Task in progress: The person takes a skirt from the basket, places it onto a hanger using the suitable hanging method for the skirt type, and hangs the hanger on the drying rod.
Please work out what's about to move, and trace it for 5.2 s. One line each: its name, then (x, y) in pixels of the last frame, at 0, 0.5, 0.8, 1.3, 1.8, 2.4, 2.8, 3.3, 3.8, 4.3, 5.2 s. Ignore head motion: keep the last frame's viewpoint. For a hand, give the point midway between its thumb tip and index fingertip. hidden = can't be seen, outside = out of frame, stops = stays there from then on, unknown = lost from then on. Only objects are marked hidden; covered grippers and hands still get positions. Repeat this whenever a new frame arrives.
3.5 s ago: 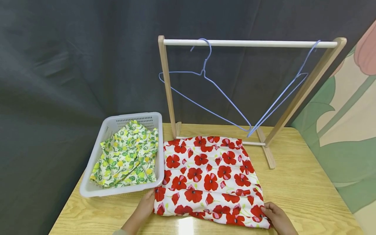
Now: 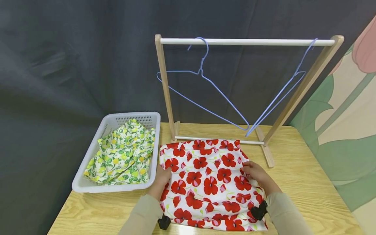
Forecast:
white skirt with red flowers: (210, 183) (210, 183) (211, 183) (209, 180) (212, 173) (209, 174) (210, 175) (213, 175) stops
left hand: (168, 165) (171, 161) (173, 152) (170, 135) (173, 127) (176, 133) (177, 141) (198, 168) (210, 180) (219, 190) (232, 202)
right hand: (247, 167) (244, 158) (245, 153) (253, 144) (253, 137) (248, 152) unknown

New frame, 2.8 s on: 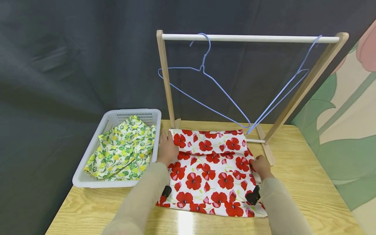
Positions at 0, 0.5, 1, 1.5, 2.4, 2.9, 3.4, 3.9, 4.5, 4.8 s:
blue wire hanger: (285, 89) (285, 89) (285, 89) (285, 89) (286, 89) (286, 89) (287, 86) (292, 88) (293, 105) (284, 122)
left hand: (178, 139) (198, 165) (210, 178) (219, 187) (232, 200) (236, 200) (235, 196) unknown

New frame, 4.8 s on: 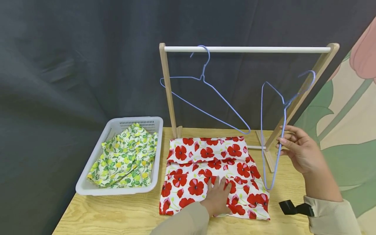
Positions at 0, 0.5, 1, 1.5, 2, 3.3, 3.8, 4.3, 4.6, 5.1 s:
white skirt with red flowers: (213, 175) (213, 175) (213, 174) (212, 174) (212, 176) (211, 173) (210, 171) (210, 170) (209, 168) (209, 167)
blue wire hanger: (281, 127) (281, 153) (279, 174) (278, 183) (278, 186) (277, 190) (273, 188) (270, 186) (268, 186) (267, 185)
left hand: (236, 198) (236, 198) (234, 198) (231, 197) (230, 198) (225, 187) (221, 182) (217, 177) (215, 174) (213, 169)
right hand: (285, 133) (286, 160) (285, 181) (283, 189) (283, 192) (281, 196) (278, 194) (276, 193) (275, 193) (272, 193)

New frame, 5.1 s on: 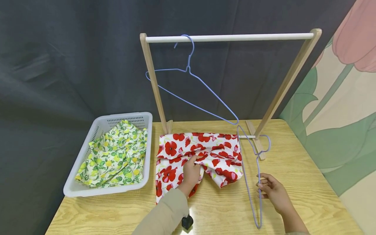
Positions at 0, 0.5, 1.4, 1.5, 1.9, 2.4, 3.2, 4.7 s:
white skirt with red flowers: (200, 159) (198, 157) (199, 160) (199, 160) (198, 161) (196, 161) (197, 164) (199, 168)
blue wire hanger: (256, 173) (251, 171) (247, 171) (247, 171) (246, 171) (245, 171) (241, 170) (233, 173)
left hand: (204, 161) (201, 158) (214, 166) (214, 167) (213, 168) (212, 170) (216, 174) (220, 182)
right hand: (261, 180) (256, 179) (251, 179) (251, 179) (251, 180) (249, 180) (244, 180) (238, 182)

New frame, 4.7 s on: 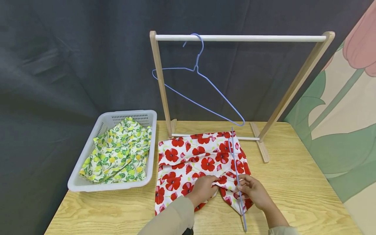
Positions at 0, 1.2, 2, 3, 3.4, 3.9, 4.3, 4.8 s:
white skirt with red flowers: (203, 168) (202, 171) (202, 177) (202, 177) (202, 177) (202, 177) (202, 177) (198, 180)
blue wire hanger: (237, 174) (231, 176) (225, 177) (221, 177) stops
left hand: (223, 183) (221, 189) (219, 179) (221, 166) stops
right hand: (241, 184) (237, 185) (232, 186) (227, 187) (226, 188) (235, 187) (256, 186) (248, 189)

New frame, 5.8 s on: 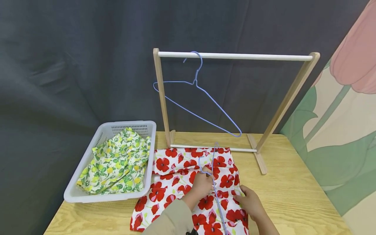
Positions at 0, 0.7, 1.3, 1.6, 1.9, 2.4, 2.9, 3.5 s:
white skirt with red flowers: (192, 189) (192, 189) (195, 190) (199, 191) (202, 192) (206, 195) stops
blue wire hanger: (215, 187) (210, 187) (203, 186) (201, 186) (200, 186) (199, 186) (201, 184) (201, 183)
left hand: (217, 175) (213, 174) (206, 174) (204, 174) (203, 174) (201, 173) (205, 170) (206, 168)
right hand: (238, 193) (238, 189) (241, 188) (244, 189) (249, 190) (253, 195) (256, 203) (254, 205)

